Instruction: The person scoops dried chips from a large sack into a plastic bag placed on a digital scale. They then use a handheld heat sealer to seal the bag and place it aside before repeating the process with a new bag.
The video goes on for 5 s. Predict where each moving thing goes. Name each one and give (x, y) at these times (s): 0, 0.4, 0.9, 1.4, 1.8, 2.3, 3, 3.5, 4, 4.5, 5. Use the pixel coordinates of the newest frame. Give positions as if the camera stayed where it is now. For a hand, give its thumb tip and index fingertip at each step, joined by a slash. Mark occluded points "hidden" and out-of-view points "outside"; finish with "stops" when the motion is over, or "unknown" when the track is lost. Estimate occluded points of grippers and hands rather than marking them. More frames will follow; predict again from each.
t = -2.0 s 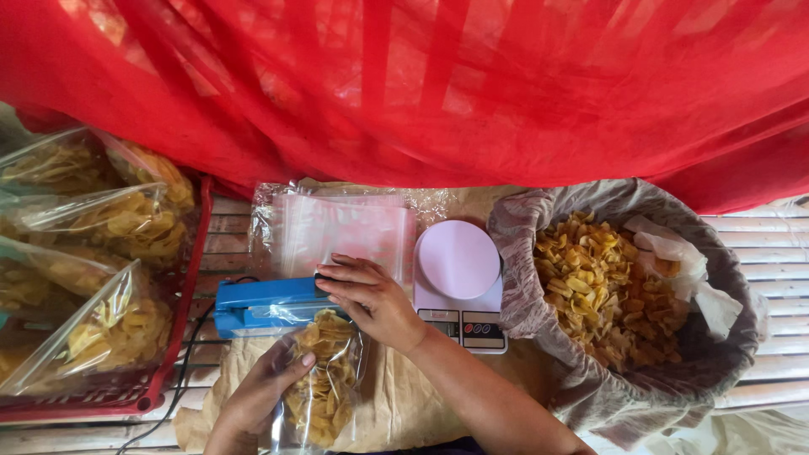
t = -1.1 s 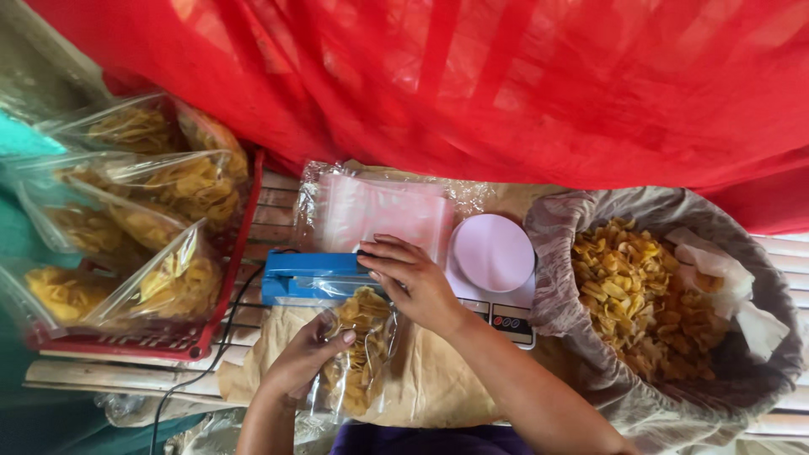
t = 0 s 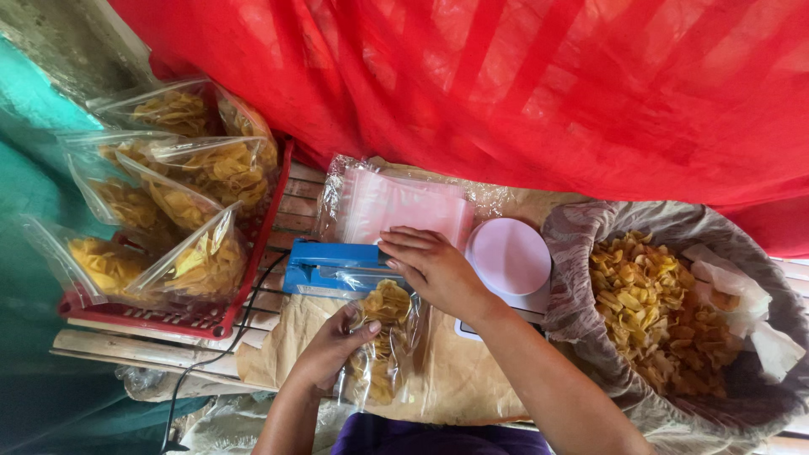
clear bag of chips: (380, 340) (380, 339) (381, 340) (380, 343) (380, 345) (378, 345) (380, 343) (384, 348) (380, 355) (401, 361) (408, 380)
left hand: (377, 323)/(379, 303) (377, 322)/(379, 303) (374, 324)/(378, 304) (364, 311)/(374, 313) (364, 312)/(376, 308) (359, 314)/(371, 307) (371, 341)/(366, 302) (379, 344)/(370, 304) (367, 349)/(363, 309) (395, 374)/(397, 324) (384, 382)/(407, 332)
right hand: (392, 266)/(380, 245) (391, 272)/(381, 248) (390, 272)/(382, 248) (395, 273)/(386, 253) (396, 275)/(389, 253) (394, 274)/(388, 253) (393, 274)/(386, 253) (387, 267)/(379, 244) (425, 277)/(418, 263) (434, 306)/(432, 307) (452, 289)/(436, 297)

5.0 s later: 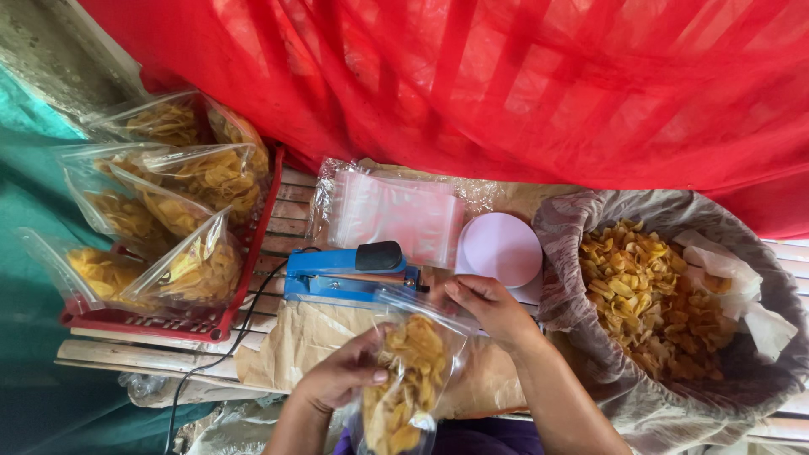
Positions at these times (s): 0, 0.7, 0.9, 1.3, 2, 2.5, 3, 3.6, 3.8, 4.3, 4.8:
clear bag of chips: (407, 377) (406, 366) (397, 363) (387, 354) (395, 355) (398, 356) (403, 354) (401, 354) (401, 354) (425, 372) (437, 370)
left hand: (384, 380)/(404, 330) (399, 369)/(401, 334) (386, 361)/(387, 329) (380, 348)/(385, 321) (391, 344)/(393, 322) (394, 349)/(395, 324) (396, 348)/(397, 324) (396, 349)/(397, 324) (395, 349)/(396, 326) (421, 373)/(407, 334) (430, 384)/(421, 333)
right hand: (446, 285)/(431, 294) (445, 295)/(448, 293) (425, 275)/(416, 240) (397, 284)/(378, 258) (396, 287)/(380, 262) (399, 284)/(385, 262) (402, 282)/(388, 262) (402, 283)/(387, 263) (404, 283)/(387, 262) (395, 273)/(383, 241) (454, 297)/(456, 298)

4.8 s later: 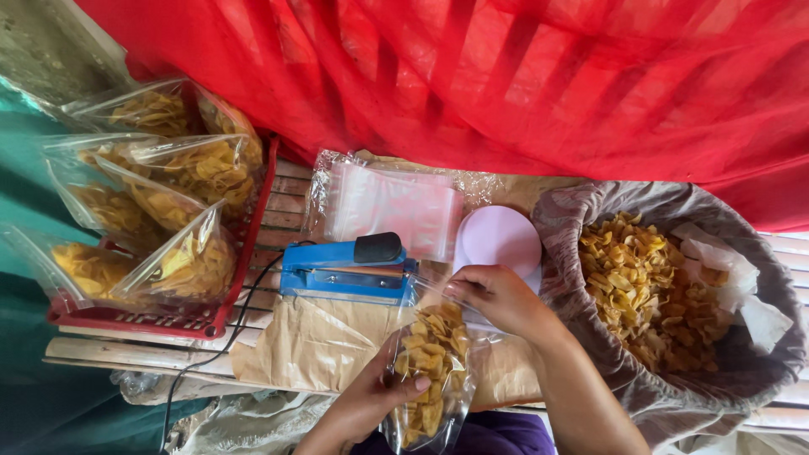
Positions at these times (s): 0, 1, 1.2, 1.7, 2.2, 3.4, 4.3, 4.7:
clear bag of chips: (434, 367) (459, 322) (454, 315) (280, 320) (302, 135) (290, 129) stops
left hand: (426, 381)/(416, 329) (465, 338)/(458, 293) (453, 356)/(428, 290) (305, 344)/(235, 294) (316, 150)/(282, 116) (392, 172)/(386, 133) (476, 235)/(477, 210) (466, 236)/(439, 204)
right hand: (450, 292)/(451, 292) (503, 263)/(487, 266) (501, 286)/(485, 277) (435, 326)/(424, 295) (521, 308)/(509, 291) (617, 293)/(615, 269) (591, 291)/(589, 256) (672, 297)/(662, 279)

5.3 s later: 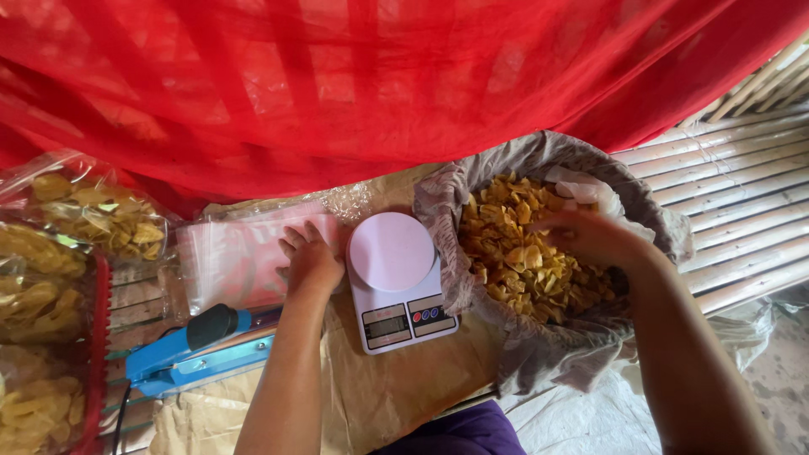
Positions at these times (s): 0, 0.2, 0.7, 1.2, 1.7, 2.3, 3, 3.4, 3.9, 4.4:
crumpled white plastic glove: (588, 195) (588, 195) (578, 197) (601, 208) (599, 195) (600, 179) (596, 184) (596, 192) (589, 206) (589, 206)
left hand: (336, 257)/(304, 221) (338, 262)/(304, 221) (347, 265)/(319, 236) (343, 233)/(335, 239) (322, 240)/(319, 238) (319, 234)/(311, 229) (317, 240)/(308, 234) (321, 259)/(304, 240) (311, 262)/(303, 240) (305, 259)/(304, 252)
right hand: (545, 241)/(532, 225) (537, 207)/(540, 189) (564, 215)/(557, 195) (597, 199)/(599, 186) (605, 202)/(614, 176) (607, 204)/(598, 196) (564, 230)/(571, 219) (589, 222)/(585, 228) (561, 251)/(567, 237) (525, 244)/(521, 220)

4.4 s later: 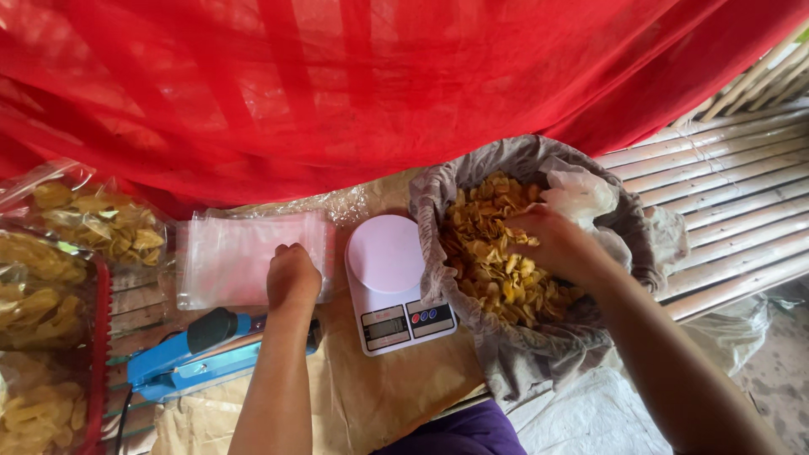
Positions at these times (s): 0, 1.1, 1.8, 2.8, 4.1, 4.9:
empty clear plastic bag: (250, 260) (263, 258) (285, 251) (325, 246) (296, 254) (297, 255)
left hand: (301, 267)/(301, 260) (297, 240)/(285, 236) (293, 233)/(299, 231) (383, 254)/(379, 254) (340, 234)/(346, 237) (343, 234)/(347, 247)
right hand: (516, 249)/(512, 226) (397, 250)/(387, 238) (318, 234)/(330, 207) (384, 238)/(378, 239) (355, 235)/(352, 230) (356, 230)/(353, 227)

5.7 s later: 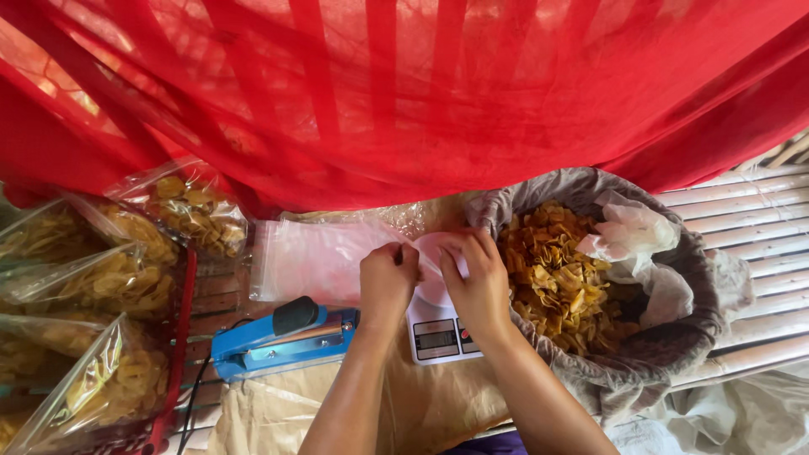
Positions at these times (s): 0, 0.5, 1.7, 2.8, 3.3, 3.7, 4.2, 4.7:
empty clear plastic bag: (363, 257) (365, 256) (431, 243) (408, 255) (391, 252) (390, 254) (389, 255) (381, 254)
left hand: (409, 243)/(414, 263) (434, 253)/(424, 265) (415, 296)/(412, 278) (406, 301)/(401, 289) (401, 296)/(389, 289) (401, 294)/(391, 285) stops
right hand: (445, 254)/(442, 241) (437, 275)/(440, 247) (419, 280)/(430, 254) (416, 307)/(403, 279) (409, 299)/(404, 286) stops

